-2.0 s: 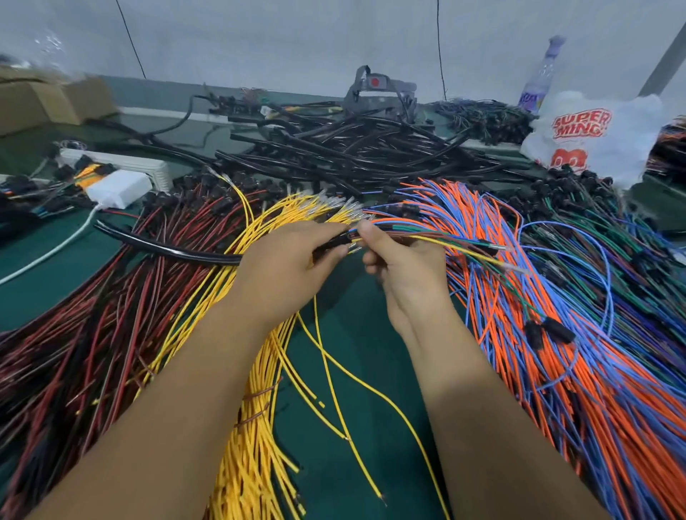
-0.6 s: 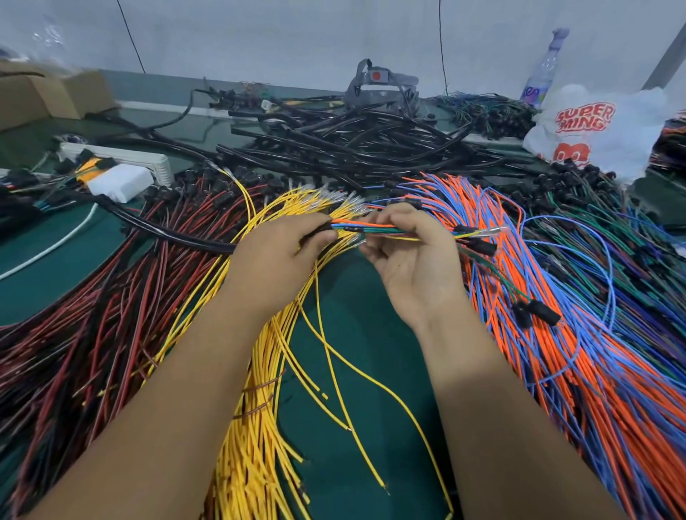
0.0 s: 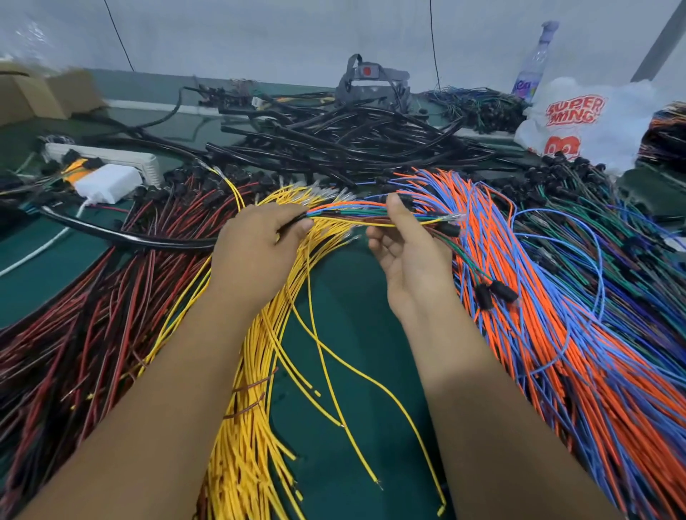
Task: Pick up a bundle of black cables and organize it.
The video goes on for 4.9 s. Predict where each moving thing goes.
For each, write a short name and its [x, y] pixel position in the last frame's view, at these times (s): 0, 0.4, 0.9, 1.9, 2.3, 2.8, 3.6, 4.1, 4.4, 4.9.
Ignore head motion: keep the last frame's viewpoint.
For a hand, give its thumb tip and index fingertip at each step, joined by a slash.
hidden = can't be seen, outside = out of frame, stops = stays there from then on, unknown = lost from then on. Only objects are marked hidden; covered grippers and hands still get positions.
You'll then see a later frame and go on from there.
black-sleeved multicolored wire harness: [212, 243] [207, 248] [209, 250] [207, 247] [214, 243] [218, 242] [221, 244] [221, 236] [220, 237] [232, 244]
left hand: [305, 215]/[307, 206] [303, 214]/[305, 213] [305, 211]/[306, 215] [298, 200]/[302, 191] [308, 208]/[313, 198] [314, 219]/[315, 211] [323, 226]/[325, 223] [316, 240]/[333, 231] [301, 240]/[314, 241] [335, 238]/[335, 233]
right hand: [383, 198]/[382, 208] [396, 213]/[400, 212] [407, 203]/[411, 193] [393, 207]/[390, 197] [389, 233]/[387, 210] [394, 193]/[373, 203] [381, 198]/[366, 207] [337, 236]/[342, 230] [329, 245]/[335, 231] [344, 232]/[353, 222]

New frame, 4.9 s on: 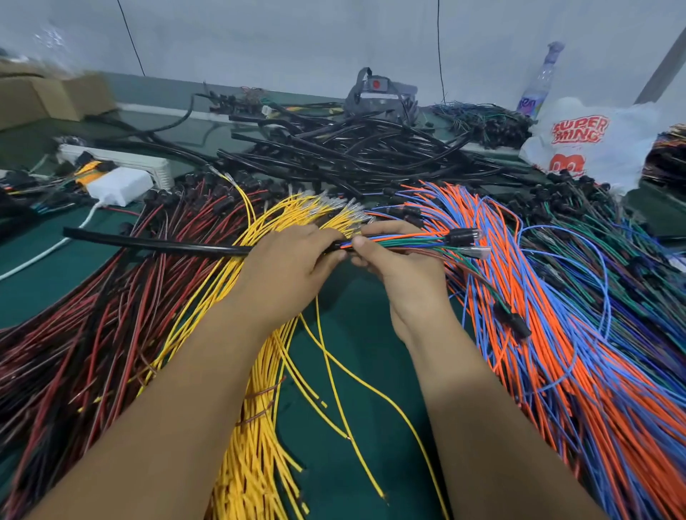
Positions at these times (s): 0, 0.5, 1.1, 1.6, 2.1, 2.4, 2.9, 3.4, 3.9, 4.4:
black-sleeved multicolored wire harness: [242, 251] [246, 256] [232, 269] [227, 271] [229, 264] [227, 265] [214, 280] [214, 286] [205, 286] [214, 284]
left hand: [344, 248]/[344, 243] [352, 255]/[350, 246] [350, 250]/[346, 246] [340, 243]/[332, 250] [339, 241]/[339, 244] [339, 233]/[338, 238] [346, 240]/[340, 231] [347, 240]/[362, 221] [340, 237]/[358, 228] [348, 238]/[353, 226]
right hand: [353, 242]/[363, 233] [353, 234]/[359, 227] [364, 221]/[365, 244] [395, 208]/[380, 222] [366, 216]/[346, 227] [373, 213]/[361, 219] [380, 218]/[382, 215] [406, 212]/[385, 230] [389, 206]/[363, 226] [418, 196]/[375, 221]

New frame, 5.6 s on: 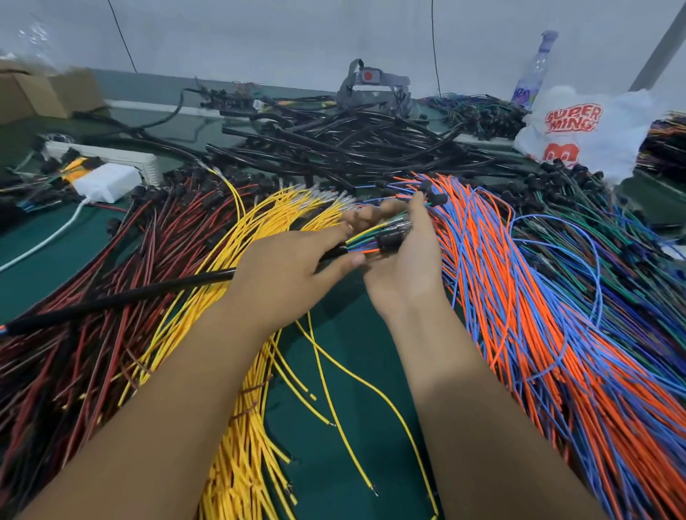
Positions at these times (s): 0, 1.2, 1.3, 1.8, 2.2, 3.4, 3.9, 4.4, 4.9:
black-sleeved multicolored wire harness: [200, 280] [182, 288] [181, 288] [180, 288] [180, 291] [179, 290] [175, 278] [173, 277] [176, 270]
left hand: [365, 250]/[347, 254] [328, 230]/[321, 232] [327, 231]/[320, 232] [314, 220]/[314, 215] [324, 219]/[323, 220] [324, 224]/[323, 220] [322, 239]/[325, 217] [321, 241]/[321, 227] [325, 247]/[325, 232]
right hand: [413, 195]/[383, 204] [362, 215]/[358, 187] [357, 218]/[351, 189] [336, 218]/[357, 192] [349, 222]/[352, 208] [360, 216]/[350, 225] [351, 221]/[347, 222] [337, 231]/[335, 227] [356, 225]/[353, 225]

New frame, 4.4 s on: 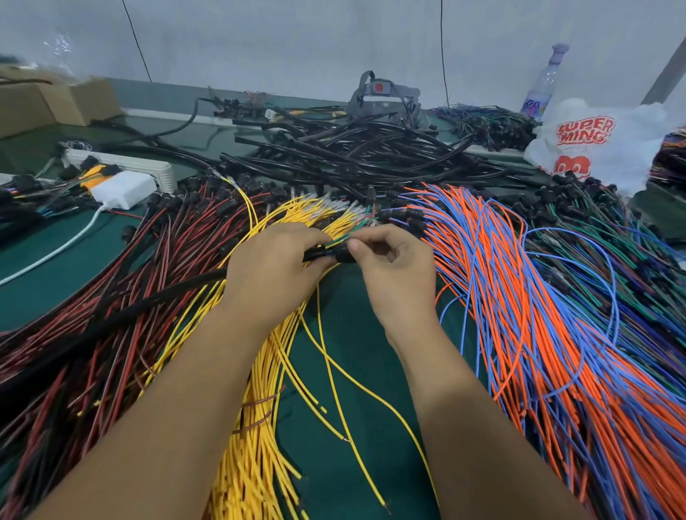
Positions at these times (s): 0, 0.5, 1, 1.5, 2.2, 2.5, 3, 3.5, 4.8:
black-sleeved multicolored wire harness: [188, 285] [188, 277] [187, 283] [193, 285] [181, 315] [173, 316] [181, 315] [178, 325] [190, 328]
left hand: [333, 251]/[333, 237] [337, 257]/[337, 242] [334, 259]/[333, 242] [340, 264]/[345, 243] [331, 211]/[339, 242] [331, 216]/[344, 243] [339, 224]/[346, 267] [324, 235]/[333, 258] [337, 234]/[337, 188]
right hand: [349, 241]/[348, 238] [368, 236]/[366, 236] [365, 243]/[359, 243] [360, 240]/[354, 240] [396, 224]/[398, 221] [385, 215]/[374, 237] [372, 221]/[361, 224] [356, 228]/[352, 225] [368, 222]/[386, 214]

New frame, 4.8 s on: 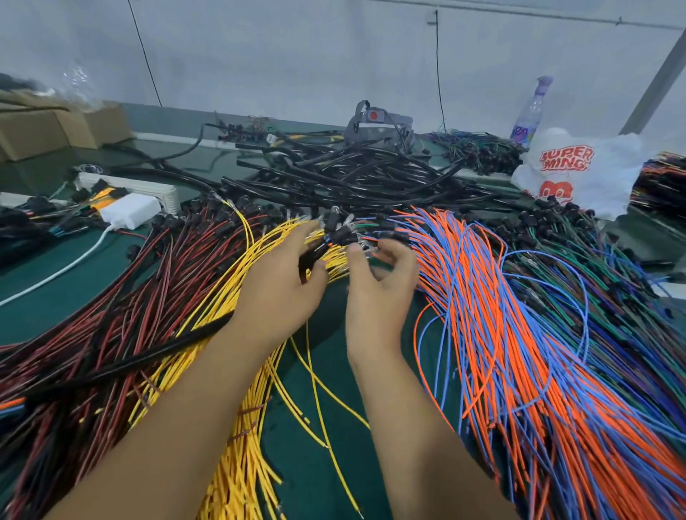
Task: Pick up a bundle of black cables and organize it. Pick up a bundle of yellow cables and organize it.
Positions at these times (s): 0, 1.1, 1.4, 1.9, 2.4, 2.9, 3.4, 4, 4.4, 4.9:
black-sleeved multicolored wire harness: [184, 341] outside [5, 243] stops
red and black wire with connector: hidden hidden hidden [114, 315] [111, 236] [304, 290] [316, 322] [316, 335] [312, 341] [325, 333]
yellow wire with clear terminal: hidden hidden hidden hidden hidden [331, 331] [328, 334] [329, 359] [333, 366] [339, 361]
orange and blue wire pair with connector: hidden hidden hidden hidden hidden hidden hidden [459, 344] [456, 349] [416, 356]
left hand: [325, 257]/[325, 214] outside outside [117, 274]/[122, 274] [107, 199]/[121, 197] [300, 259]/[317, 250] [310, 263]/[329, 262] [321, 275]/[329, 276] [327, 255]/[333, 275] [340, 250]/[358, 265]
right hand: [353, 246]/[369, 239] [81, 258]/[43, 260] [158, 294]/[132, 307] [197, 344]/[186, 329] [274, 284]/[251, 285] [328, 306]/[326, 316] [323, 303]/[333, 308] [397, 292]/[403, 268] [390, 296]/[400, 280] [393, 235]/[391, 246]

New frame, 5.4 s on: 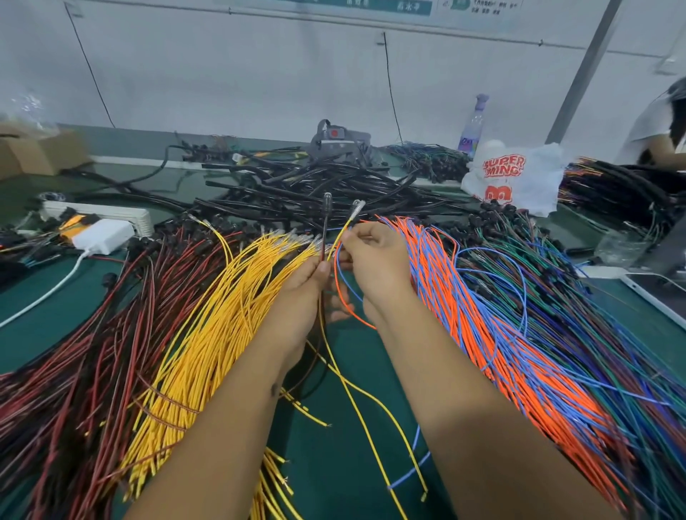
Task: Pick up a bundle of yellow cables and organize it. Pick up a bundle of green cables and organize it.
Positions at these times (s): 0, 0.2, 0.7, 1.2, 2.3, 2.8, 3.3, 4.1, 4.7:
red and black wire with connector: [318, 338] [326, 340] [302, 354] [268, 273] [391, 371] stops
yellow wire with clear terminal: [330, 354] [337, 359] [326, 373] [291, 328] [406, 380] stops
orange and blue wire pair with connector: [370, 325] [373, 332] [358, 358] [293, 326] [410, 369] stops
green multicolored wires with connector: hidden hidden hidden hidden [573, 320] [596, 332] [591, 330] [608, 323] [599, 318]
left hand: [328, 262]/[347, 265] [336, 268]/[353, 279] [321, 275]/[328, 290] [264, 192]/[268, 194] [386, 277]/[397, 288] [387, 275]/[401, 288] [386, 277]/[403, 289] [387, 275]/[405, 288] [395, 276]/[412, 288]
right hand: [346, 235]/[345, 239] [349, 235]/[348, 237] [364, 295]/[357, 303] [255, 279]/[245, 288] [538, 283]/[535, 281] [550, 283]/[566, 280] [547, 280]/[561, 277] [630, 271]/[624, 272] [548, 270]/[578, 261]

